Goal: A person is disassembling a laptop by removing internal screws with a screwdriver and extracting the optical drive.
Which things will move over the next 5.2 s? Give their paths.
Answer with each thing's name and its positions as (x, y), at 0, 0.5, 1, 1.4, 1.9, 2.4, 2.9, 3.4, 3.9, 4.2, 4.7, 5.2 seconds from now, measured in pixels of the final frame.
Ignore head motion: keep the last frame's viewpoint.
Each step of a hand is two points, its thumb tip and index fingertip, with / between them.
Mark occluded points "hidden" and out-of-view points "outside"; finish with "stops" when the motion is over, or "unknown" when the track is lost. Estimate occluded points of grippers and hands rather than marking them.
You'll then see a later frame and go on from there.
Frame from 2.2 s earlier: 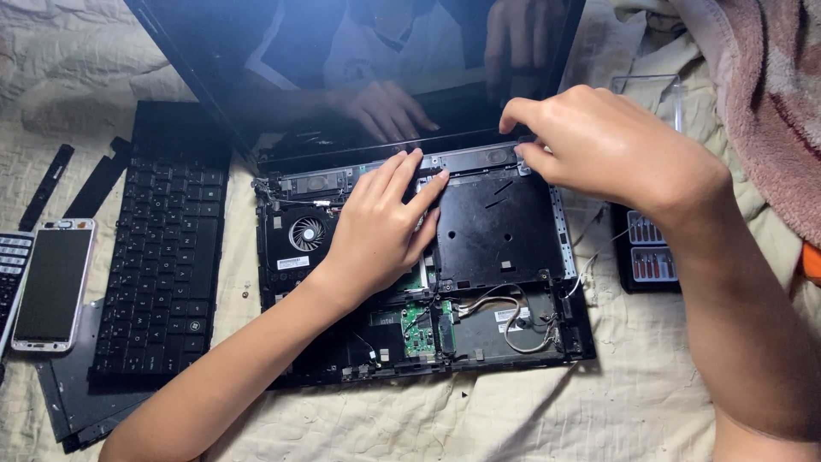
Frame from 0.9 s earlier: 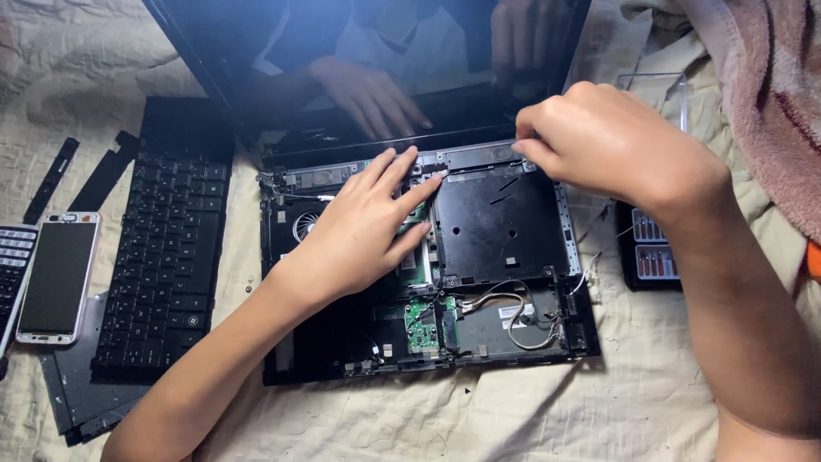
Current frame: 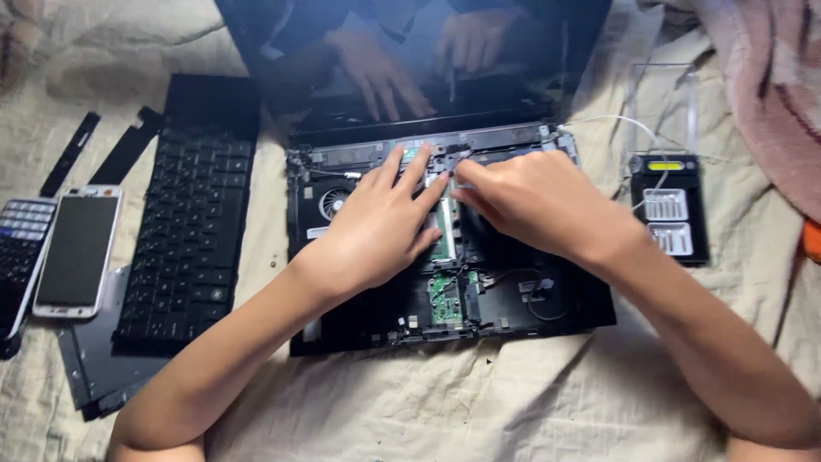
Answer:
small silver screwdriver: (459, 187) hidden hidden hidden (476, 201) (476, 199) (485, 202) (533, 184) (537, 197) hidden hidden hidden
left hand: (439, 230)/(444, 172) (471, 227)/(454, 162) (473, 227)/(454, 164) (476, 226)/(455, 162) (474, 230)/(454, 163) (477, 224)/(454, 161) stops
right hand: (458, 192)/(482, 185) (470, 203)/(470, 191) (475, 196)/(479, 185) (478, 198)/(476, 185) (478, 208)/(476, 197) (465, 208)/(469, 181) (484, 208)/(482, 198) (535, 188)/(548, 183) (537, 203)/(555, 191) (527, 201)/(550, 200) (532, 207)/(542, 201) (524, 205)/(551, 203)

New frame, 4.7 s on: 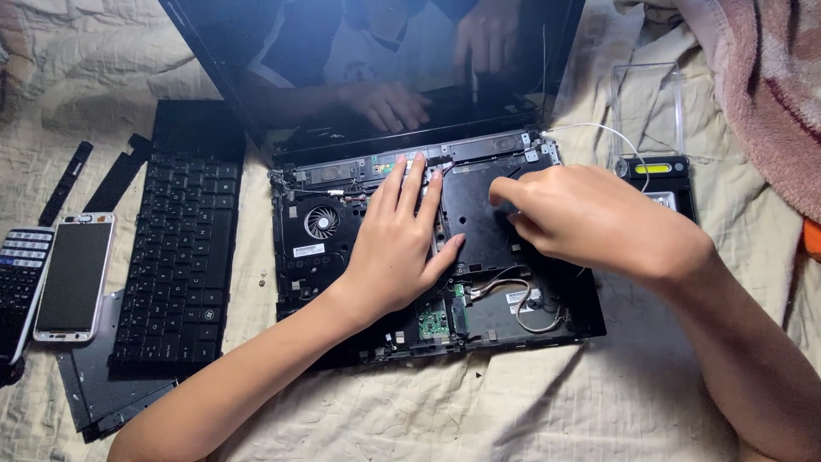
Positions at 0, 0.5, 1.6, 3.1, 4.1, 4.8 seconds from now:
small silver screwdriver: hidden hidden (518, 191) (517, 174) (545, 159) (530, 166)
right hand: (515, 218)/(525, 211) (507, 215)/(534, 212) (516, 194)/(524, 190) (501, 184)/(508, 172) (523, 174)/(531, 173) (505, 184)/(513, 179)

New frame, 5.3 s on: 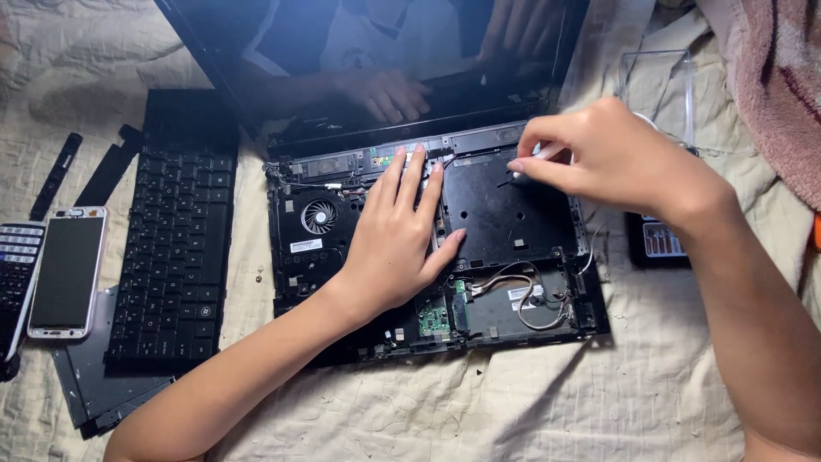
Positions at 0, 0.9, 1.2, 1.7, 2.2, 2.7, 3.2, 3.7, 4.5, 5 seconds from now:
small silver screwdriver: (545, 154) (537, 153) (539, 153) (548, 144) (548, 144) (549, 142) (552, 142) (551, 144) (481, 202) (431, 210)
left hand: (463, 231)/(440, 167) (463, 232)/(440, 167) (463, 231)/(440, 166) (462, 232)/(439, 168) (462, 233)/(439, 167) (461, 231)/(438, 167) (462, 231)/(437, 166) (447, 230)/(437, 158) (390, 192)/(380, 188) (394, 190)/(380, 185)
right hand: (518, 169)/(525, 167) (515, 161)/(523, 157) (516, 164)/(524, 157) (527, 149)/(541, 148) (525, 149)/(539, 148) (528, 150)/(541, 146) (529, 148)/(538, 147) (529, 150)/(541, 149) (456, 217)/(450, 194) (435, 214)/(436, 205)

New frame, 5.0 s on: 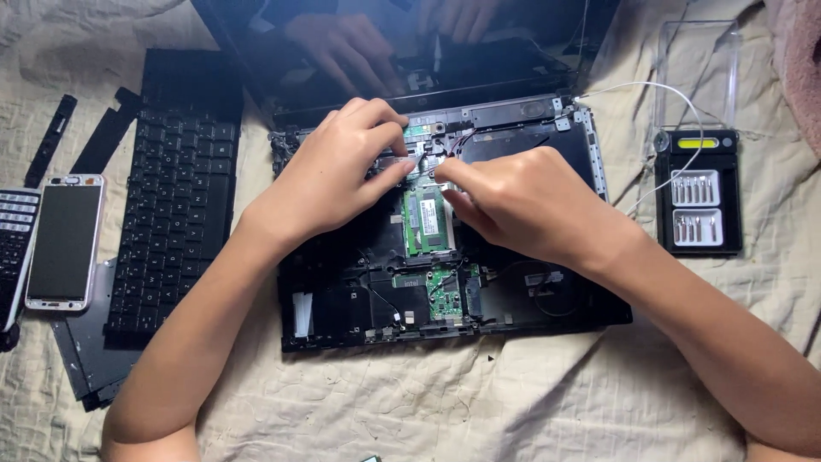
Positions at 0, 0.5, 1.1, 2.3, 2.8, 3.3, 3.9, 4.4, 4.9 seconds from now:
small silver screwdriver: (449, 187) (445, 188) (445, 185) (461, 243) (460, 248) (460, 254) (456, 254) (461, 253) (465, 245)
small white ribbon cable: (417, 154) (415, 152) (414, 151) (380, 128) (378, 125) stops
left hand: (410, 165)/(395, 160) (409, 161)/(404, 145) (409, 160)/(406, 147) (387, 126)/(390, 130) (387, 125)/(389, 128) (389, 123)/(386, 131) (390, 114)/(383, 127) stops
right hand: (453, 192)/(455, 182) (451, 192)/(457, 184) (449, 188)/(454, 182) (468, 252)/(478, 247) (475, 264)/(433, 245) (475, 258)/(456, 247) (455, 263)/(473, 256) (467, 253)/(461, 247) (481, 261)/(456, 244)

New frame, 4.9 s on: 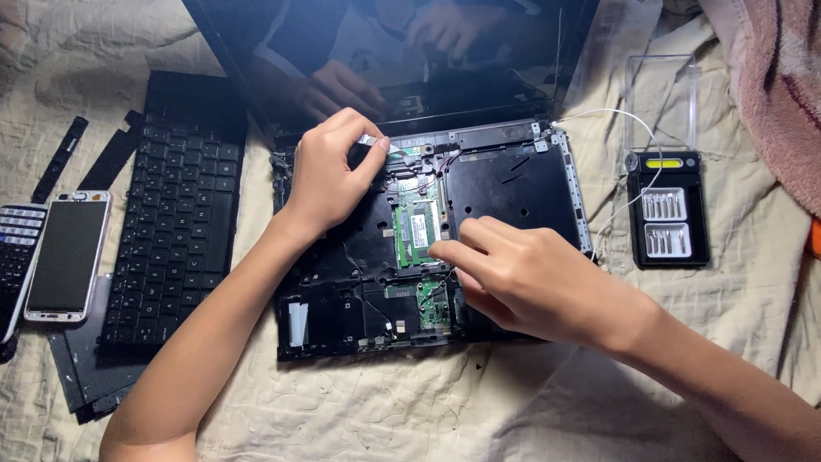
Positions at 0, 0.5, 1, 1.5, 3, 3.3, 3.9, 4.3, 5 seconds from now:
small silver screwdriver: (451, 256) (454, 247) (457, 238) hidden (454, 254) (465, 251) (529, 269) (519, 255) (515, 258)
white smartphone: (68, 257) (68, 257) (68, 257) (68, 257) (68, 257) (68, 257) (68, 257) (75, 264) (80, 187)
small white ribbon cable: (376, 142) (376, 141) (377, 142) (378, 142) (378, 143) (376, 141) (413, 176) stops
left hand: (384, 137)/(377, 149) (385, 137)/(378, 149) (385, 138)/(380, 149) (385, 137)/(380, 149) (385, 138)/(381, 149) (385, 142)/(382, 149) (98, 184)/(108, 193) (110, 230)/(65, 220) (120, 177)/(57, 136)
right hand: (467, 272)/(444, 256) (445, 275)/(451, 264) (475, 253)/(461, 237) (469, 264)/(447, 232) (464, 262)/(450, 247) (462, 265)/(449, 244) (518, 281)/(496, 249) (510, 265)/(488, 248) (513, 276)/(492, 254)

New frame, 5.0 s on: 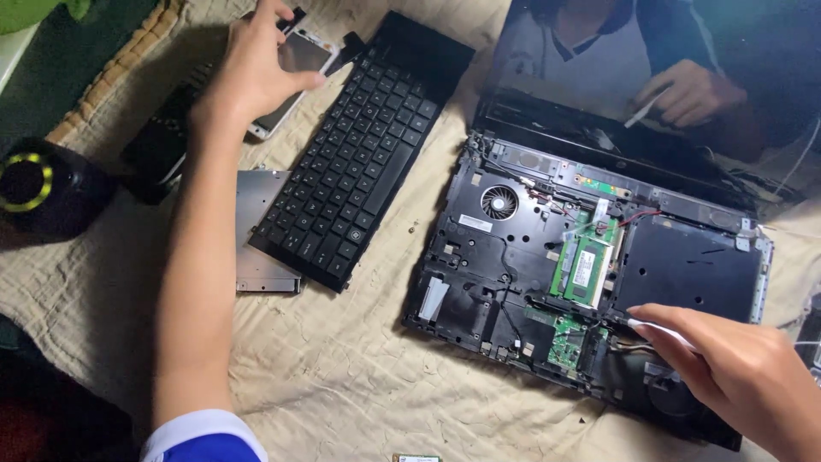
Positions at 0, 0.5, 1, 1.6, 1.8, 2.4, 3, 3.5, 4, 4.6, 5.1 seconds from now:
small silver screwdriver: (665, 332) (661, 333) (646, 328) (640, 329) (639, 327) (635, 320) (669, 323) outside (779, 302) (732, 280) (687, 211)
white smartphone: (290, 77) (304, 67) stops
silver optical drive: (257, 234) (257, 234) (249, 231) (232, 226) (216, 231) (319, 223) (532, 205) (665, 244) (660, 250) (653, 258) (654, 264)
left hand: (320, 82)/(291, 21) (279, 162)/(241, 161) (212, 174)/(172, 182) (202, 153)/(183, 180) (185, 162)/(188, 189) unknown
right hand: (652, 348)/(639, 316) (650, 346)/(643, 320) (649, 341)/(648, 328) (646, 338)/(648, 332) (645, 336)/(646, 329) (641, 330)/(645, 325) (653, 332)/(654, 305) (792, 315)/(806, 299) (749, 302)/(761, 290) (726, 288)/(740, 286) (680, 206)/(732, 219)

